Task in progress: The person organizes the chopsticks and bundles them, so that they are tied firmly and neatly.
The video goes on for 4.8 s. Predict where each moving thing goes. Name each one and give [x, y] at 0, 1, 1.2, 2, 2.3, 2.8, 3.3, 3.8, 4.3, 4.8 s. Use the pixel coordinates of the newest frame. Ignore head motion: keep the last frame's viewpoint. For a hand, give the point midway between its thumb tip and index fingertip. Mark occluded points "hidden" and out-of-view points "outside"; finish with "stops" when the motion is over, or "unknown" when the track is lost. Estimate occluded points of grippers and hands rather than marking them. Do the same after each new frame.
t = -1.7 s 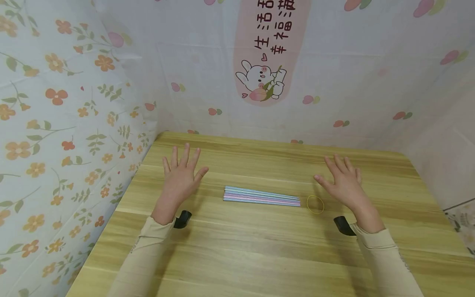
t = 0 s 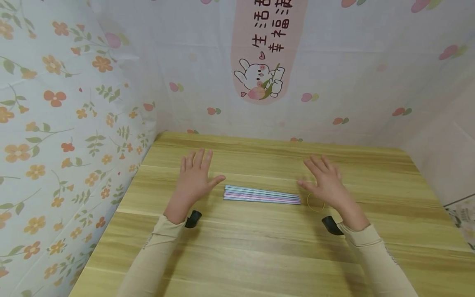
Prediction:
left hand: [219, 164] [227, 172] [228, 174] [230, 181] [229, 187] [231, 193] [231, 192] [231, 195] stops
right hand: [305, 172] [296, 181] [295, 183] [292, 191] [291, 194] [289, 197] stops

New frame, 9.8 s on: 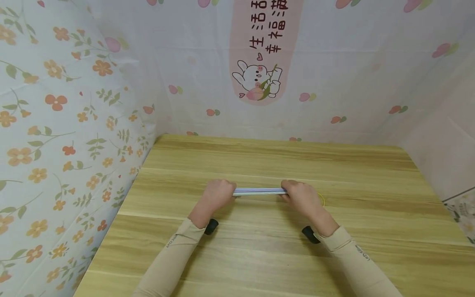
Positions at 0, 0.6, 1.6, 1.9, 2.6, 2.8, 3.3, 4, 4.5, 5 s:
left hand: [236, 195] [238, 196] [234, 190] [233, 190] [235, 187] [234, 188] [236, 189] [234, 187] [232, 188] [230, 187]
right hand: [286, 194] [288, 193] [289, 188] [287, 187] [288, 184] [286, 184] [293, 166] [288, 166] [284, 171] [284, 172]

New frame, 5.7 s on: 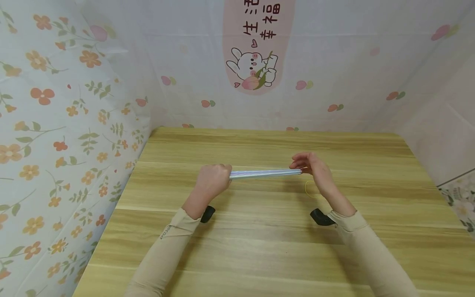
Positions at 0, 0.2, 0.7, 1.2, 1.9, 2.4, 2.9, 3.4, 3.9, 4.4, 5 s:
yellow rubber band: [313, 187] [313, 187] [313, 187] [313, 187] [313, 187] [312, 186] [311, 187] [311, 186] [311, 184] [310, 177] [304, 172]
right hand: [304, 156] [311, 158] [316, 171] [317, 187] [316, 198] [316, 199] [317, 195] [317, 193] [316, 187] [314, 175] [305, 163]

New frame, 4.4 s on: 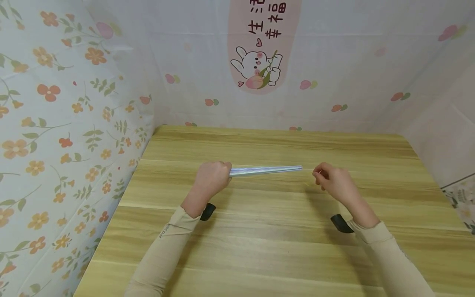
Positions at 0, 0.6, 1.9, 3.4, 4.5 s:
yellow rubber band: [313, 177] [308, 172] [288, 169] [286, 175] [296, 164]
right hand: [317, 175] [308, 163] [292, 173] [283, 176] [302, 160]

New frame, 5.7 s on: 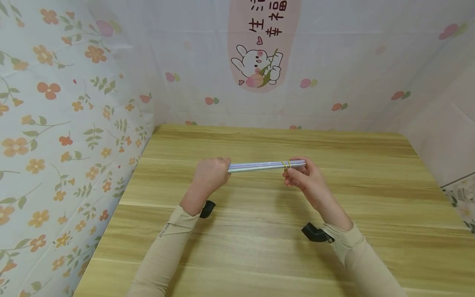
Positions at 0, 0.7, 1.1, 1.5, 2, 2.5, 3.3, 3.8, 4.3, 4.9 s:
yellow rubber band: [286, 167] [290, 174] [289, 179] [288, 175] [299, 172] [301, 168] [296, 171] [293, 170] stops
right hand: [292, 165] [300, 176] [294, 191] [287, 183] [302, 171] [311, 168] [299, 165] [298, 168] [297, 169] [301, 168]

